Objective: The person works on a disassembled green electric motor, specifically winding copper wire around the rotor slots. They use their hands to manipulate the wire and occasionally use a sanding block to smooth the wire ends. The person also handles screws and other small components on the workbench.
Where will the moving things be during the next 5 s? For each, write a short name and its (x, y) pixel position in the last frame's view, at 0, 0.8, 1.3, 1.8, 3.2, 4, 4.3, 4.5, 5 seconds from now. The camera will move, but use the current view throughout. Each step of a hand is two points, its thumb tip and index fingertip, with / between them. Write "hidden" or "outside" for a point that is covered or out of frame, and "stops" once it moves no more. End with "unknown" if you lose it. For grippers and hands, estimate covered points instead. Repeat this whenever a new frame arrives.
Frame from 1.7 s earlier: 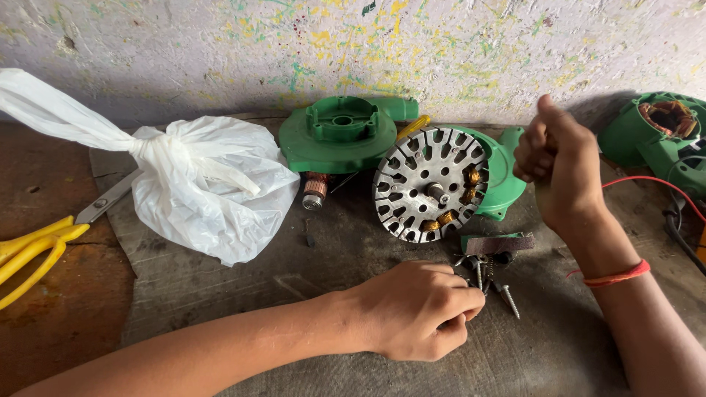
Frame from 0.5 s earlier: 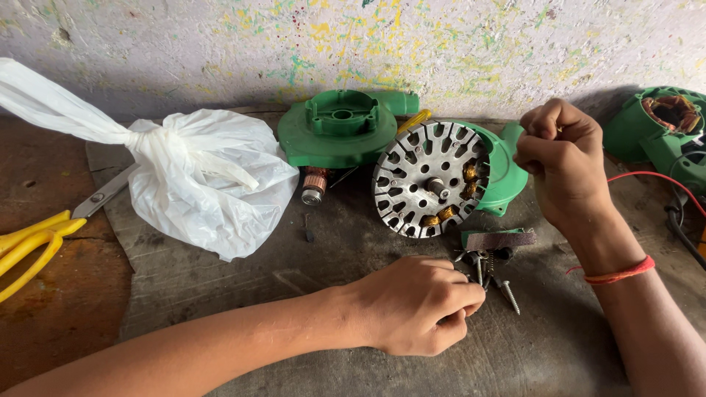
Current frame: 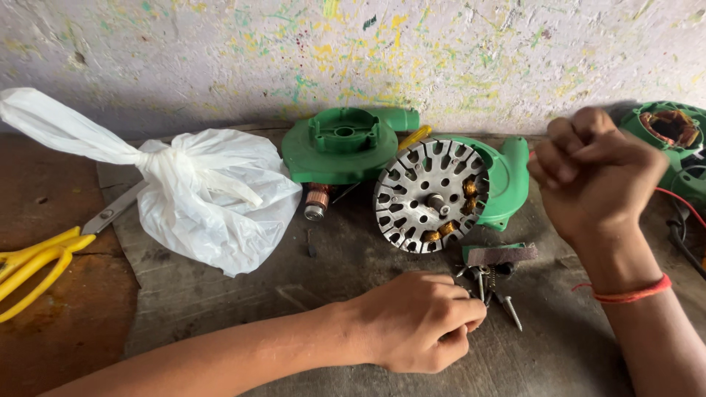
small copper wire coil: hidden hidden hidden hidden (536, 154) (500, 205) (488, 223) (514, 218) (512, 225)
left hand: (459, 332)/(445, 336) (455, 333)/(456, 329) (457, 332)/(451, 330) (458, 331)/(458, 326) (455, 328)/(451, 326) stops
right hand: (570, 144)/(601, 149) (503, 154)/(496, 158) (503, 184)/(505, 201) (545, 125)/(540, 142) (504, 151)/(520, 143) (509, 144)/(500, 154) (525, 141)/(520, 156) (525, 154)/(545, 174) (506, 185)/(498, 188)

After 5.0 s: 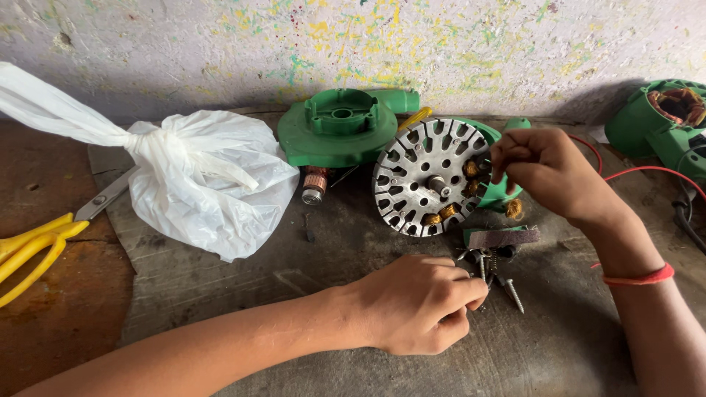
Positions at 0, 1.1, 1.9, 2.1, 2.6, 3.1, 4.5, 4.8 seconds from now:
small copper wire coil: (514, 208) (508, 178) (506, 185) (505, 186) (505, 190) (503, 192) (518, 204) (511, 214)
right hand: (508, 168)/(501, 171) (502, 148)/(516, 130) (499, 164)/(507, 138) (494, 149)/(494, 135) (495, 147)/(498, 135) (495, 147)/(491, 138) (528, 152)/(514, 160) (523, 166)/(539, 183)

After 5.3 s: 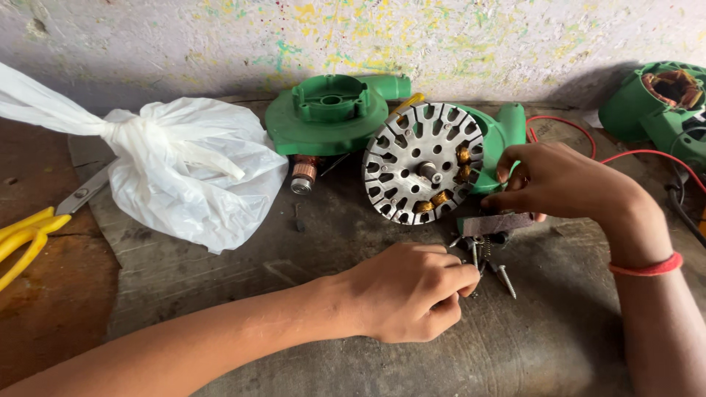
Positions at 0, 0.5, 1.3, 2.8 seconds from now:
left hand: (452, 301)/(445, 300) (451, 304)/(448, 302) (455, 304)/(451, 302) (472, 258)/(473, 253)
right hand: (485, 207)/(508, 188) (547, 74)/(563, 117) (488, 119)/(479, 129) (560, 47)/(589, 76)

